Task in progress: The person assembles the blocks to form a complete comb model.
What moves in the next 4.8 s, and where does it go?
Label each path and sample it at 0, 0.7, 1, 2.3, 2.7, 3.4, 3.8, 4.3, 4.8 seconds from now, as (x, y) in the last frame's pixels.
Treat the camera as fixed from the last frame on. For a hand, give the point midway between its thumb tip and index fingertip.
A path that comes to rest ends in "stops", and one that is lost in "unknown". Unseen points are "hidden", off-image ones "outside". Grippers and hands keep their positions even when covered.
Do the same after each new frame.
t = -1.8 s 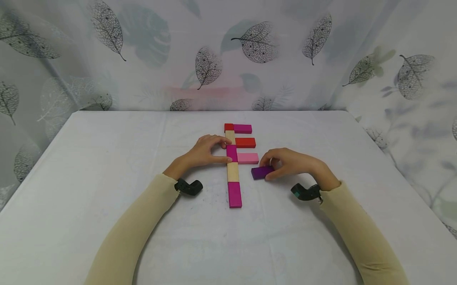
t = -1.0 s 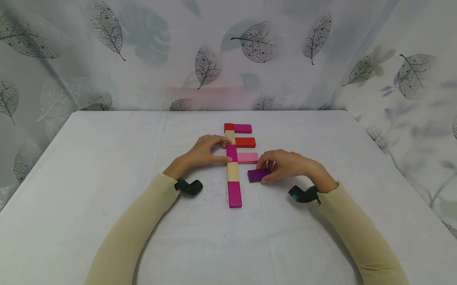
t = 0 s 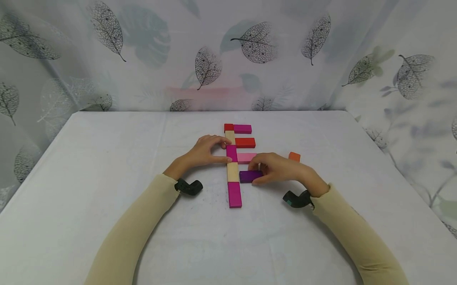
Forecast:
right hand: (254, 178) (251, 179) (252, 179) (273, 167) (284, 164) (289, 163) (291, 162) stops

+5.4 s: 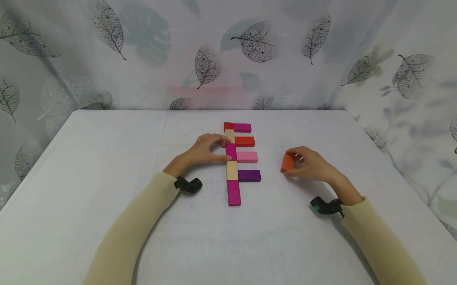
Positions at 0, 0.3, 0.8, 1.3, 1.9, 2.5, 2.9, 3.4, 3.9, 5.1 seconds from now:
orange rectangular block: (288, 162) (286, 163) (284, 165) (281, 166) (276, 169) (270, 174) (266, 179) (261, 185) (255, 194) (241, 221)
right hand: (289, 163) (287, 164) (284, 165) (281, 167) (277, 171) (270, 176) (264, 182) (260, 187) (252, 197) (239, 222)

